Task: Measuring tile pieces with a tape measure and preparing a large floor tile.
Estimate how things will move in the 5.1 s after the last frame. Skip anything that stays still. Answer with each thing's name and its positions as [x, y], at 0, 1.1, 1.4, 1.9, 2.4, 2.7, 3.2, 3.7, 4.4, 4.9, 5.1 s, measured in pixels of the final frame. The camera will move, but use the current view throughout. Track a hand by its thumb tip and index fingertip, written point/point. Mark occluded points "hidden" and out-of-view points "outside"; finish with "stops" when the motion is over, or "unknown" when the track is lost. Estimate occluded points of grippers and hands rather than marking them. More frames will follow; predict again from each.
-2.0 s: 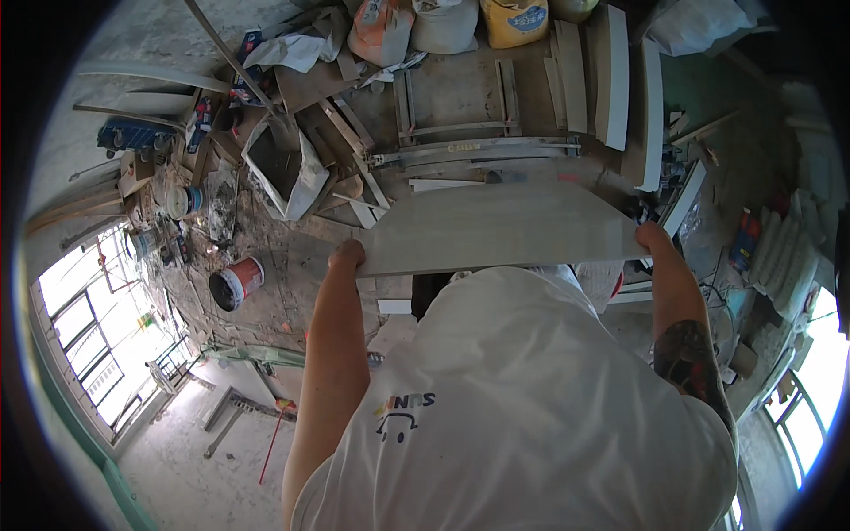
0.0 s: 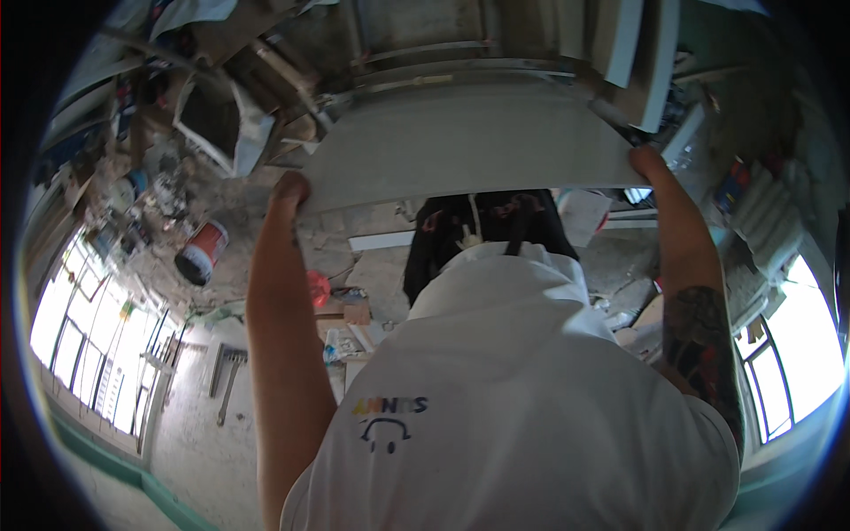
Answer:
large grey floor tile: [467, 143] [483, 143] [481, 144] [478, 142] [497, 138] [514, 143] [506, 146] [509, 165] [498, 184] [494, 182] [488, 180]
left hand: [294, 189]/[297, 192] [312, 174]/[310, 177] [311, 177]/[308, 180] [306, 174]/[300, 175] [414, 169]/[429, 170] [430, 144]/[439, 145] [436, 126]/[440, 127] [409, 180]/[411, 173] [430, 255]/[430, 241] [446, 269]/[448, 260] [453, 270]/[455, 261]
right hand: [629, 150]/[634, 154] [644, 156]/[649, 164] [644, 157]/[648, 163] [639, 151]/[642, 157] [633, 139]/[634, 142] [675, 182]/[676, 185] [576, 285]/[584, 283] [647, 172]/[642, 180] [590, 218]/[586, 222] [590, 228]/[588, 230] [591, 226]/[590, 226]

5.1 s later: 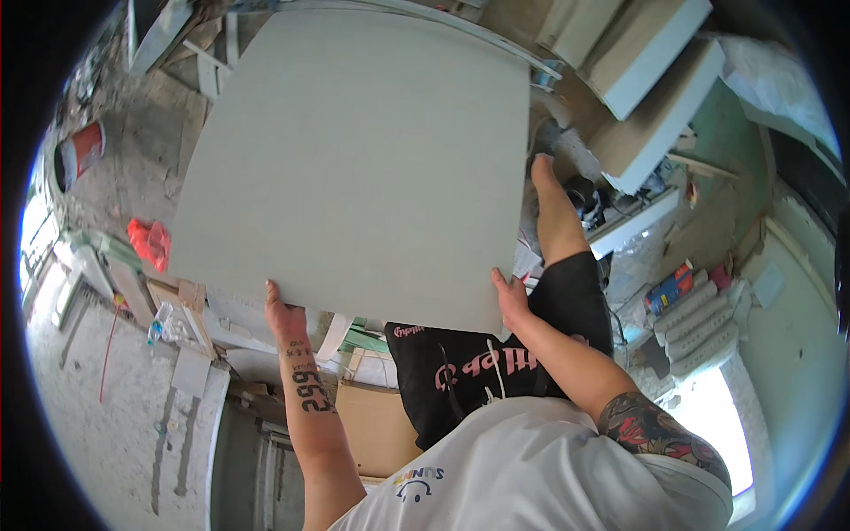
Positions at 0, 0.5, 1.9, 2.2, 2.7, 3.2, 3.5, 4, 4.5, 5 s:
large grey floor tile: [365, 162] [356, 175] [370, 181] [368, 177] [362, 173] [368, 167] [373, 166] [368, 173] [364, 172] [363, 178]
white, red and blue bucket with a mat on top: [526, 256] [526, 256] [526, 256] [526, 256] [526, 256] [526, 256] [526, 256] [526, 256] [526, 256] [481, 250]
left hand: [269, 280]/[278, 267] [284, 281]/[292, 270] [293, 273]/[300, 264] [289, 273]/[297, 263] [277, 267]/[284, 257] [272, 259]/[281, 251] [273, 253]/[280, 247] [276, 248]/[284, 241] stops
right hand: [497, 272]/[494, 273] [509, 266]/[504, 275] [513, 270]/[503, 282] [515, 272]/[504, 284] [501, 273]/[492, 289] [472, 268]/[470, 282] [467, 266]/[468, 278] [486, 253]/[493, 263] [503, 188]/[504, 193] [499, 251]/[500, 239]

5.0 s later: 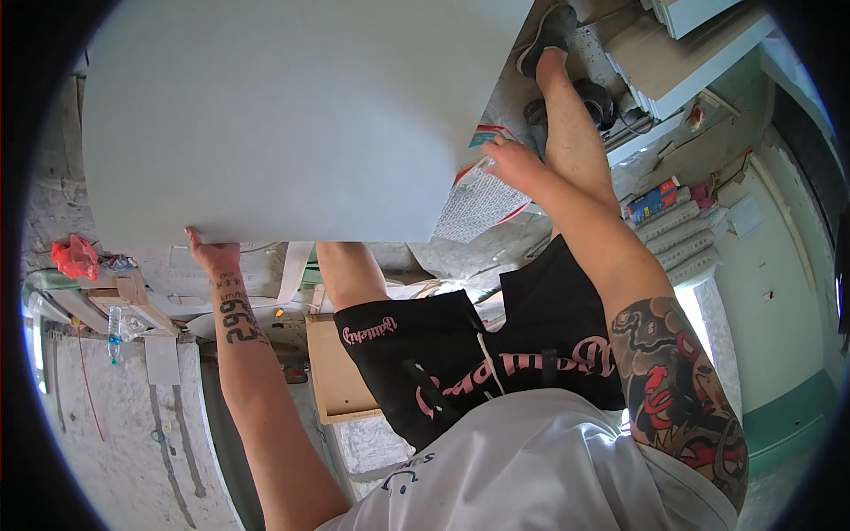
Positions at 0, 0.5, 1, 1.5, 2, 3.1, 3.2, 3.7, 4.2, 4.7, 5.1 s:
large grey floor tile: [286, 93] [290, 98] [296, 73] [302, 50] [312, 16] [291, 5] [288, 4] outside outside outside outside
white, red and blue bucket with a mat on top: [478, 186] [483, 183] [480, 184] [463, 153] stops
right hand: [490, 172]/[490, 155] [511, 182]/[510, 178] [493, 172]/[490, 159] [511, 94]/[515, 75] [524, 6]/[531, 15] outside outside outside outside outside outside

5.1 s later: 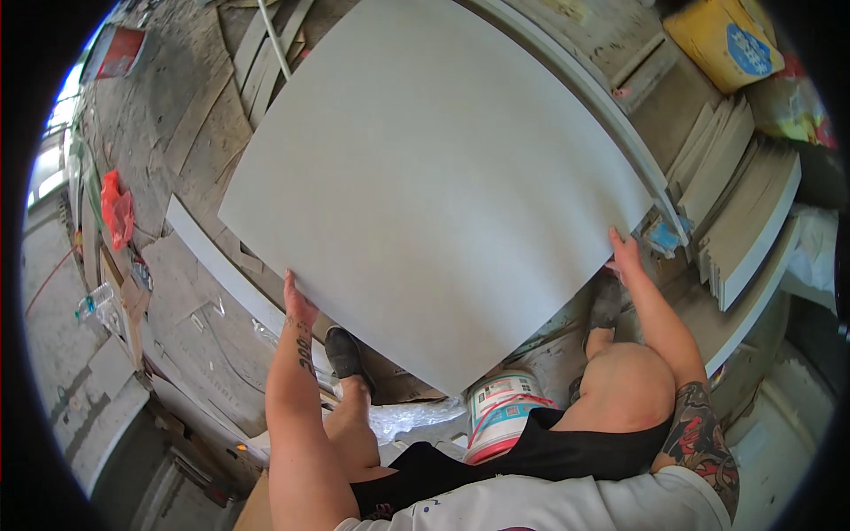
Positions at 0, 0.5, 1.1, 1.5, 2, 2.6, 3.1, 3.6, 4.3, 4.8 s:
large grey floor tile: [432, 189] [428, 185] [429, 189] [429, 192] [431, 192] [430, 192] [433, 197] [431, 205] [447, 201] [444, 196]
blue tile cutter lever handle: [560, 4] [560, 4] [560, 4] [599, 19] [636, 37] [683, 163] [705, 244] stops
right hand: [610, 227]/[610, 229] [599, 245]/[592, 256] outside outside [675, 69]/[682, 48] [746, 283]/[757, 276] [742, 337]/[748, 331] [740, 340]/[744, 335] [735, 335]/[741, 331] [723, 247]/[725, 266]

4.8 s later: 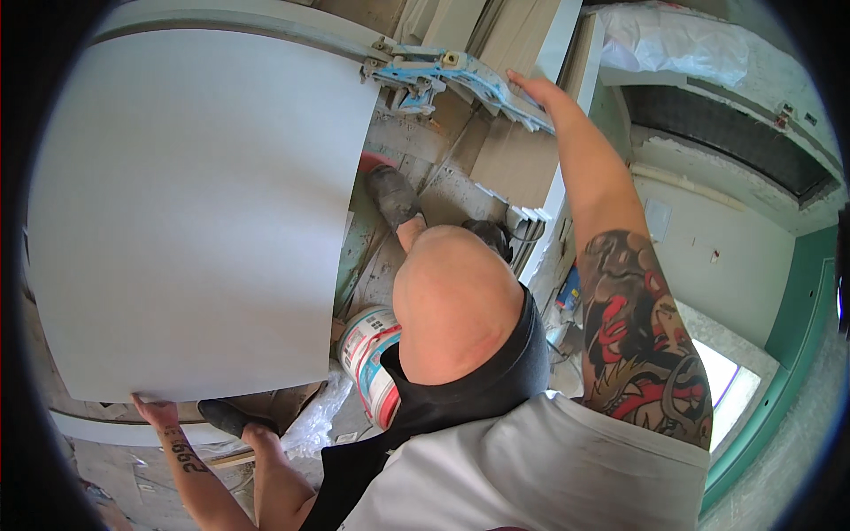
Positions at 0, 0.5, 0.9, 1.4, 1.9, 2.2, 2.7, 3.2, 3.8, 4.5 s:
blue tile cutter lever handle: [481, 82] [474, 81] [472, 82] [476, 82] [476, 80] [488, 85] [491, 85] [498, 90] [475, 84] [478, 81]
right hand: [508, 72]/[522, 89] [500, 72]/[517, 79] [505, 62]/[521, 78] [512, 65]/[528, 75] [553, 124]/[563, 114] [562, 143]/[569, 127] [561, 143]/[570, 131] [568, 149]/[577, 126] [550, 144]/[565, 120] [571, 146]/[576, 142]

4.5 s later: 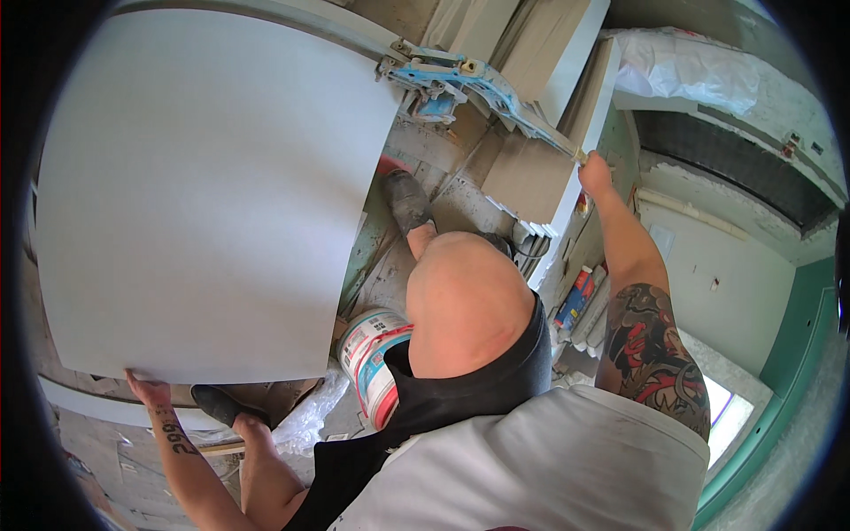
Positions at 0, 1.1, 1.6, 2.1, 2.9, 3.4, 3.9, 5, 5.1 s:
large grey floor tile: [210, 186] [193, 185] [189, 186] [193, 189] stops
blue tile cutter lever handle: [498, 96] outside outside hidden hidden hidden hidden hidden hidden
right hand: [583, 165]/[588, 161] [482, 61]/[501, 44] outside outside outside unknown

